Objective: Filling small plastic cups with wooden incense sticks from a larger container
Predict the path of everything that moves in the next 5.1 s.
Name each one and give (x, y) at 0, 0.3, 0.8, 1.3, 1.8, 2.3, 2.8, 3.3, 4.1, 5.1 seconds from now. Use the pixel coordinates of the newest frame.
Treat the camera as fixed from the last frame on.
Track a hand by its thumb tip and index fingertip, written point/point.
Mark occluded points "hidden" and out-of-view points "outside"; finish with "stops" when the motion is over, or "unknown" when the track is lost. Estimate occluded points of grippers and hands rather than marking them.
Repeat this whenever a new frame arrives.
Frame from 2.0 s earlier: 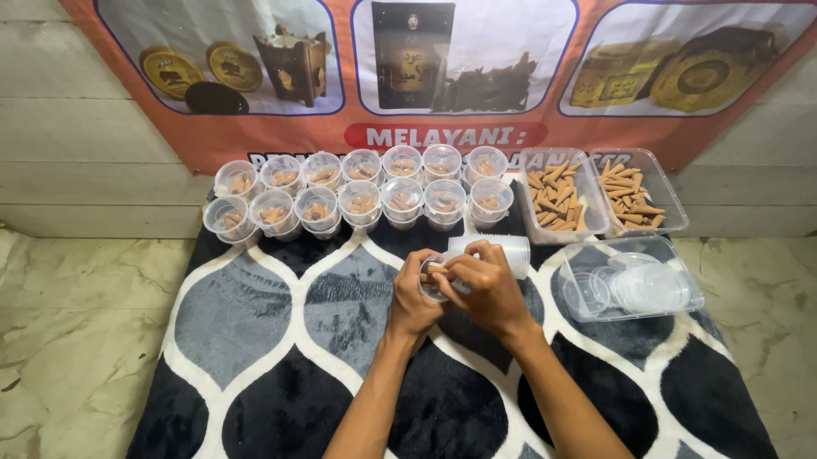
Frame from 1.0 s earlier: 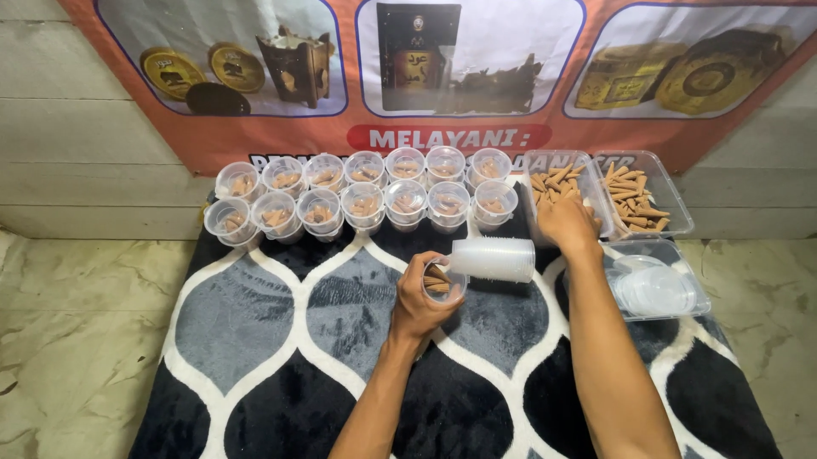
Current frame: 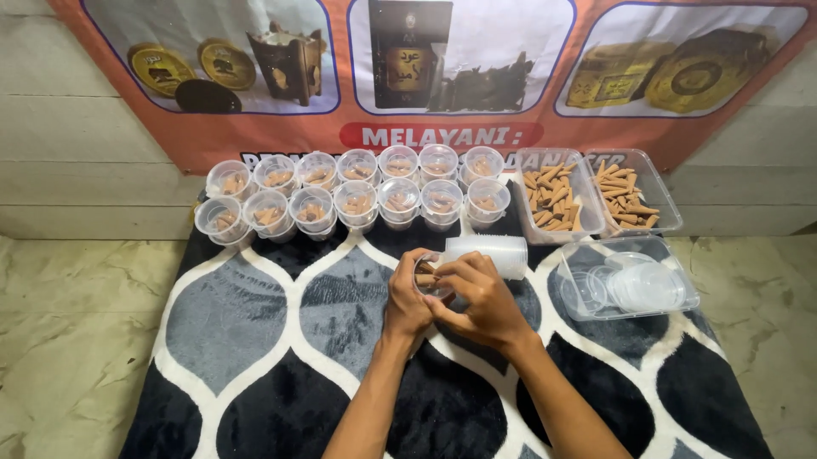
round clear plastic lid: hidden hidden hidden hidden hidden hidden hidden (614, 264) (440, 279) (439, 284)
left hand: (457, 294)/(437, 260) (450, 286)/(436, 260) (449, 286)/(435, 258) (450, 286)/(436, 260) (447, 288)/(435, 263) (447, 290)/(434, 265) (456, 293)/(419, 249) (455, 287)/(415, 259) (438, 296)/(428, 267) (431, 296)/(429, 263)
right hand: (427, 296)/(438, 292) (543, 194)/(543, 206) (538, 207)/(535, 198) (472, 247)/(469, 235) (494, 267)/(489, 261) (588, 299)/(586, 262) (586, 296)/(580, 264) (602, 269)/(599, 252) (436, 295)/(435, 295) (460, 272)/(461, 267)

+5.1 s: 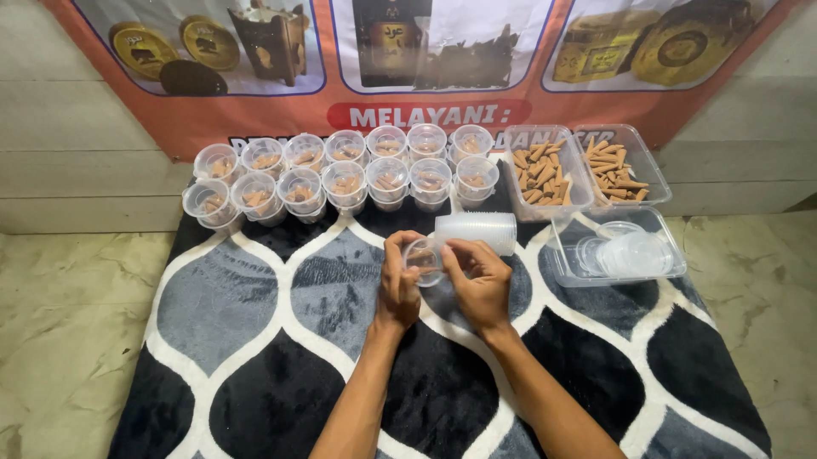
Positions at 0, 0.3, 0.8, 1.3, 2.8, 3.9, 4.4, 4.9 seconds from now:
small clear plastic cup: (425, 263) (417, 267) (416, 267) (414, 268) (415, 261) (409, 266) stops
round clear plastic lid: (425, 260) (417, 264) (416, 263) (414, 266) (415, 258) (409, 263) stops
left hand: (417, 273)/(416, 242) (407, 269)/(402, 235) (411, 244)/(415, 237) (420, 250)/(416, 241) (402, 245)/(406, 235) (398, 243)/(414, 238) stops
right hand: (446, 248)/(446, 243) (416, 264)/(415, 256) (408, 263)/(407, 256) (418, 248)/(405, 252) (421, 263)/(417, 231) (403, 290)/(408, 238) (409, 286)/(416, 245) (408, 284)/(410, 237)

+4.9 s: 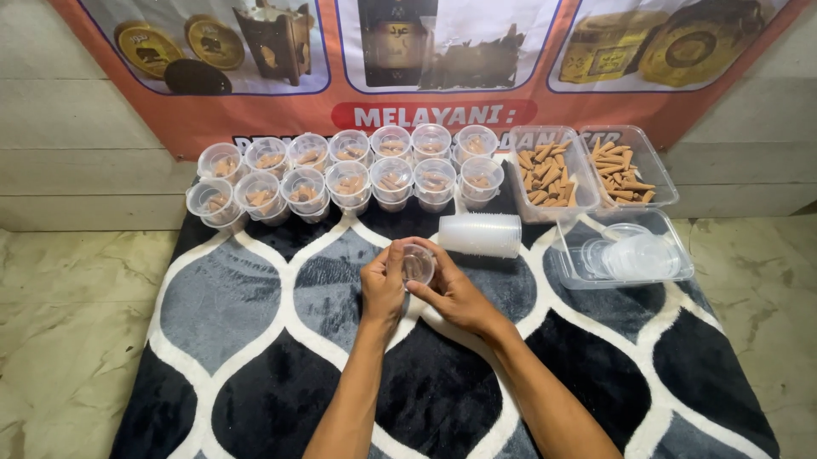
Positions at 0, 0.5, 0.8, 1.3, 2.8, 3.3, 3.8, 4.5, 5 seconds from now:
small clear plastic cup: (415, 266) (413, 267) (417, 257) (356, 250) (210, 248) stops
small clear plastic cup: hidden hidden hidden hidden hidden hidden hidden (448, 234) (419, 239)
round clear plastic lid: (415, 264) (413, 265) (417, 253) (356, 246) (208, 244) stops
left hand: (400, 242)/(417, 244) (414, 245)/(419, 240) (412, 251)/(408, 228) (376, 267)/(341, 245) (267, 276)/(215, 281) (420, 270)/(411, 273) (420, 270)/(413, 273) (451, 255)/(446, 219) (431, 256)/(406, 219)
right hand: (412, 284)/(413, 237) (409, 285)/(411, 240) (420, 269)/(429, 245) (416, 262)/(419, 257) (412, 265)/(413, 266) (427, 273)/(434, 276) (454, 245)/(470, 232) (466, 237)/(511, 220) (470, 236)/(518, 225)

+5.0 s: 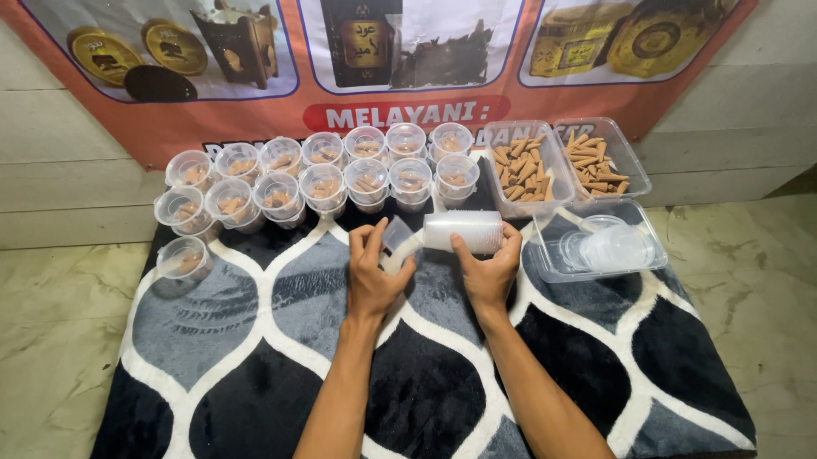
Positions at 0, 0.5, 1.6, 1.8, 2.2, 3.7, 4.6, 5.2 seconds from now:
brown incense cone: hidden hidden (511, 151) (425, 221) hidden hidden hidden hidden
left hand: (411, 259)/(385, 223) (411, 262)/(364, 222) (411, 256)/(386, 229) stops
right hand: (449, 237)/(497, 224) (450, 237)/(498, 221) (503, 153)/(523, 153) (412, 237)/(426, 207) (387, 254)/(386, 237) (388, 256)/(385, 244) (519, 164)/(521, 165) (381, 250)/(377, 241)

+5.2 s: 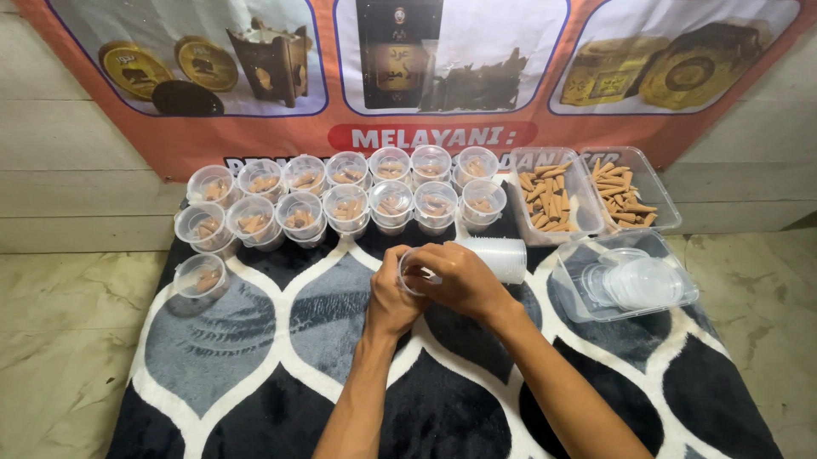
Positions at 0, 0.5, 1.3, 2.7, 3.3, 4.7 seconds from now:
right hand: (407, 278)/(405, 269) (525, 196)/(533, 180) (449, 229)/(454, 205) (537, 212)/(535, 211) (424, 282)/(421, 273) (621, 255)/(611, 238)

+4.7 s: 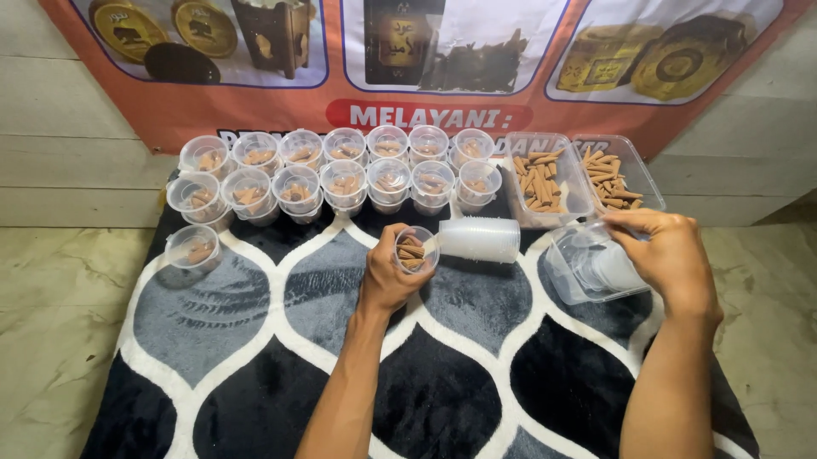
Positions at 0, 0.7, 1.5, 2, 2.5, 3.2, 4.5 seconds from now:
small clear plastic cup: (415, 251) (403, 246) (413, 275) (418, 277) (410, 262) (412, 252) (415, 251)
round clear plastic lid: (596, 232) (417, 260) (419, 276) (421, 277) (410, 260) (412, 249) (415, 247)
left hand: (433, 264)/(413, 234) (379, 243)/(400, 218) (386, 234)/(436, 253) (405, 249)/(432, 269) (395, 258)/(424, 241) (398, 230)/(411, 226) (419, 231)/(417, 221)
right hand: (609, 232)/(601, 216) (433, 244)/(434, 235) (425, 257)/(423, 246) (428, 258)/(427, 248) (416, 261)/(417, 239) (409, 260)/(418, 226) (415, 248)/(415, 225)

